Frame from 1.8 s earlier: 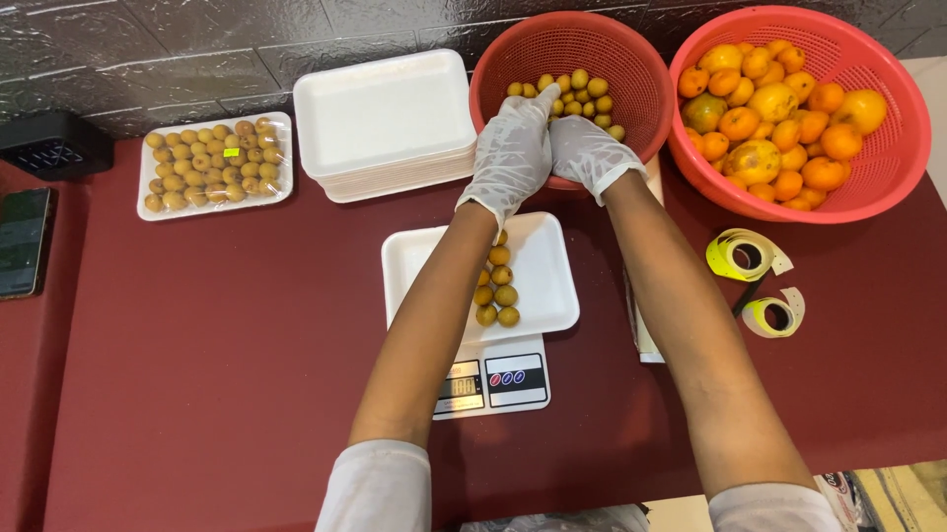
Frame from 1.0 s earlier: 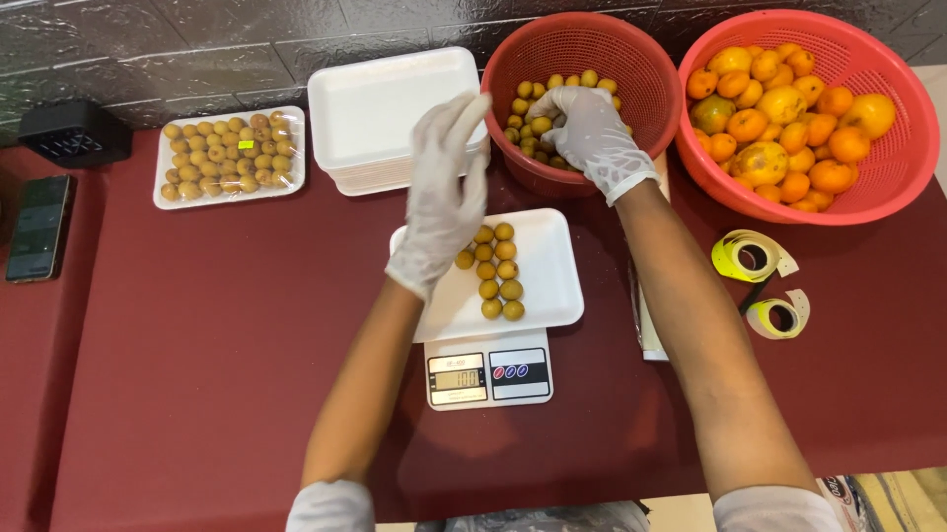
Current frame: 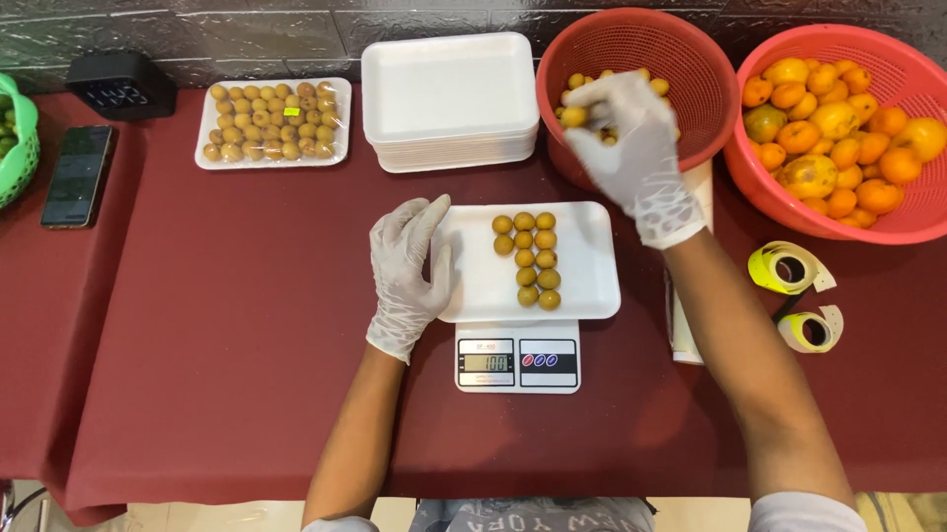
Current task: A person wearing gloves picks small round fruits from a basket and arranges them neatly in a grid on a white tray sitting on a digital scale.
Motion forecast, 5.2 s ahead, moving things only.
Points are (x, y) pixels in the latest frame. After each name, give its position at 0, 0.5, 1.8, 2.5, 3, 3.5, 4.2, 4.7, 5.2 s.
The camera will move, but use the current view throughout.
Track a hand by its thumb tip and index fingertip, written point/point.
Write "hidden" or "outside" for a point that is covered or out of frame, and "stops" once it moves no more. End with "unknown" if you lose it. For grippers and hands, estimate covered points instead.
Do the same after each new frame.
small round yellow-brown fruit: (573, 117) (501, 247) (505, 262) (511, 267) stops
left hand: (438, 242)/(442, 201) (467, 277)/(479, 271) (480, 286)/(487, 285) (466, 269)/(475, 265) (515, 229)/(529, 217) (587, 111)/(613, 74) (612, 74)/(600, 76) (603, 105)/(613, 64) (589, 111)/(615, 71)
right hand: (577, 125)/(575, 101) (504, 248)/(492, 226) (513, 262)/(511, 255) (574, 143)/(561, 134) (606, 74)/(593, 62) (580, 136)/(574, 113) (576, 150)/(584, 130) (649, 128)/(651, 99) (604, 165)/(607, 147)

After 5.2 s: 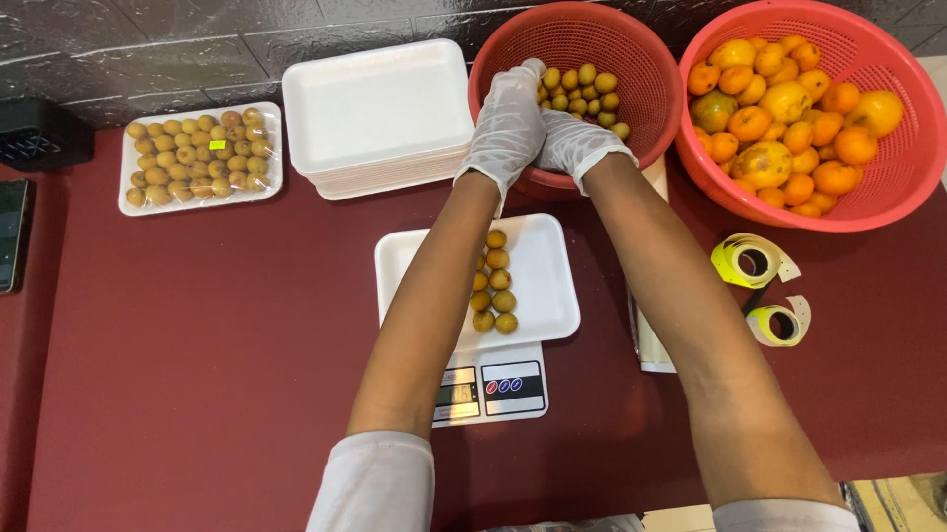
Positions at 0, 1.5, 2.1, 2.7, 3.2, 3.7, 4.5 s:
left hand: (522, 111)/(544, 66) (523, 108)/(541, 74) (525, 103)/(541, 74) (527, 97)/(539, 70) (532, 88)/(540, 69) (543, 83)/(537, 53) (361, 290)/(360, 258)
right hand: (549, 163)/(552, 143) (579, 189)/(586, 182) (600, 194)/(604, 196) (592, 163)/(596, 173) (541, 87)/(544, 103) (547, 109)/(556, 110) (496, 122)/(483, 101)

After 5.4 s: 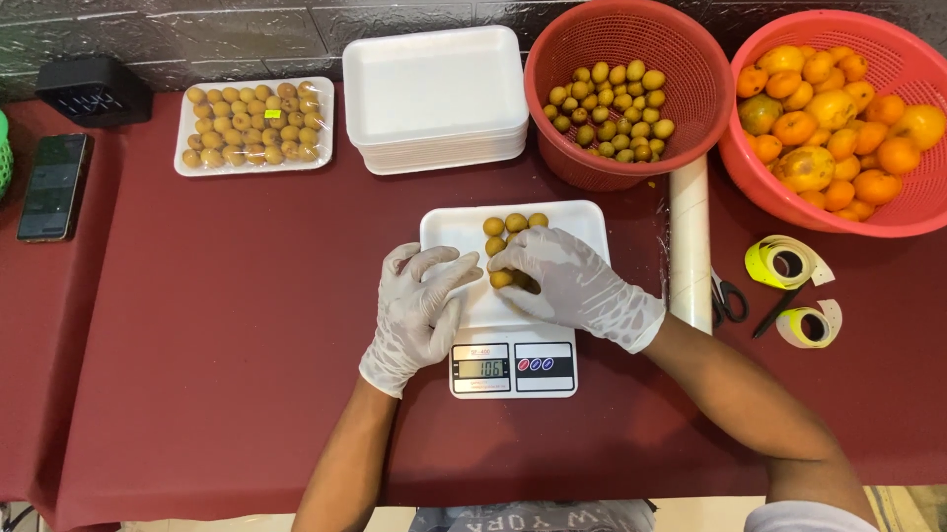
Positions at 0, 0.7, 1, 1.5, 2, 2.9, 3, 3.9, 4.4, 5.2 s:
left hand: (455, 295)/(475, 256) (459, 295)/(487, 262) (460, 296)/(487, 262) (459, 297)/(488, 263) (456, 297)/(486, 261) (457, 298)/(489, 267) (457, 299)/(489, 266) (525, 211)/(554, 171) (599, 90)/(625, 54) (587, 84)/(604, 52)
right hand: (495, 292)/(492, 266) (496, 299)/(501, 280) (495, 295)/(503, 278) (517, 279)/(511, 266) (509, 299)/(507, 277) (523, 312)/(527, 289) (523, 311)/(527, 288) (632, 66)/(624, 36) (603, 133)/(616, 126) (652, 135)/(645, 85)

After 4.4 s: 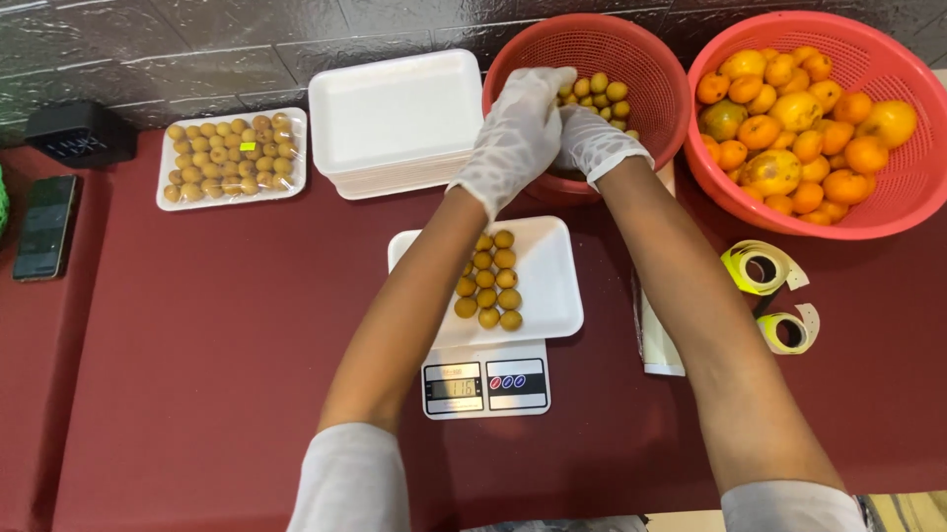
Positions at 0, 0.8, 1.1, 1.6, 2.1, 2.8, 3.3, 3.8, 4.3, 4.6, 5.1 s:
small round orange-yellow fruit: hidden hidden hidden hidden (560, 91) (539, 58) (487, 226) (469, 303) (464, 323) (467, 330) (469, 331)
left hand: (551, 105)/(573, 68) (546, 97)/(563, 65) (543, 99)/(560, 84) (543, 103)/(549, 100) (536, 108)/(549, 99) (526, 73)/(528, 45) (477, 237)/(475, 213) (454, 312)/(456, 286) (463, 335)/(459, 307) (472, 339)/(465, 316) (475, 341)/(469, 317)
right hand: (575, 142)/(588, 134) (620, 142)/(606, 94) (552, 158)/(569, 130) (566, 135)/(553, 112) (561, 105)/(555, 90) (546, 69)/(547, 38) (480, 237)/(481, 206) (465, 311)/(461, 288) (468, 325)/(462, 319) stops

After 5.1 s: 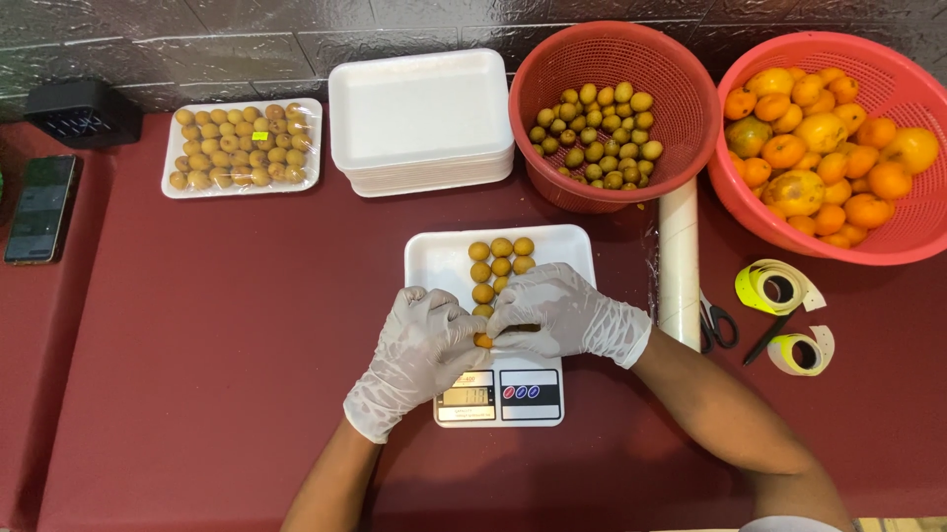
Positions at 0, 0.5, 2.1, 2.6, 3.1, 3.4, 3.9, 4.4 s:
left hand: (489, 352)/(485, 328) (484, 352)/(485, 326) (462, 318)/(463, 292) (519, 189)/(530, 159) (564, 101)/(578, 101) (563, 110)/(569, 112) (559, 116)/(565, 116) (557, 116)/(565, 117)
right hand: (491, 341)/(485, 335) (491, 339)/(491, 333) (524, 290)/(513, 277) (580, 80)/(574, 62) (568, 154)/(559, 132) (566, 163)/(564, 147) (568, 164)/(572, 161) (573, 165)/(576, 166)

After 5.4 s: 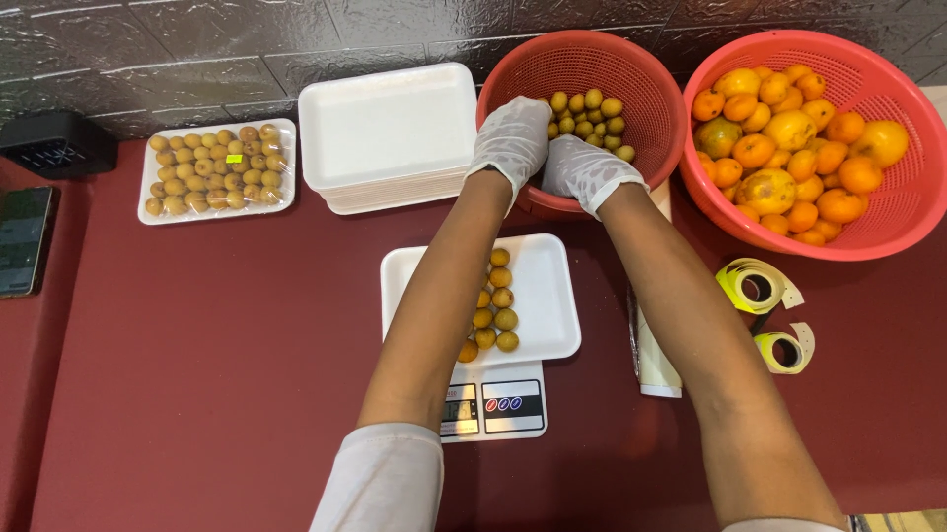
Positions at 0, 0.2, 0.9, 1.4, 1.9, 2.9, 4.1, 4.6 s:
small round yellow-brown fruit: hidden hidden hidden (549, 90) (487, 178) (424, 266) stops
left hand: (528, 126)/(540, 128) (527, 125)/(540, 128) (533, 117)/(544, 116) (529, 103)/(551, 71) (491, 192)/(485, 154) (426, 285)/(416, 266) (427, 285)/(425, 259) (425, 285)/(424, 254)
right hand: (551, 179)/(551, 181) (547, 177)/(547, 177) (612, 123)/(619, 110) (538, 90)/(548, 71) (488, 189)/(483, 170) (449, 262)/(431, 255) (455, 264)/(443, 254) (458, 261)/(441, 249)

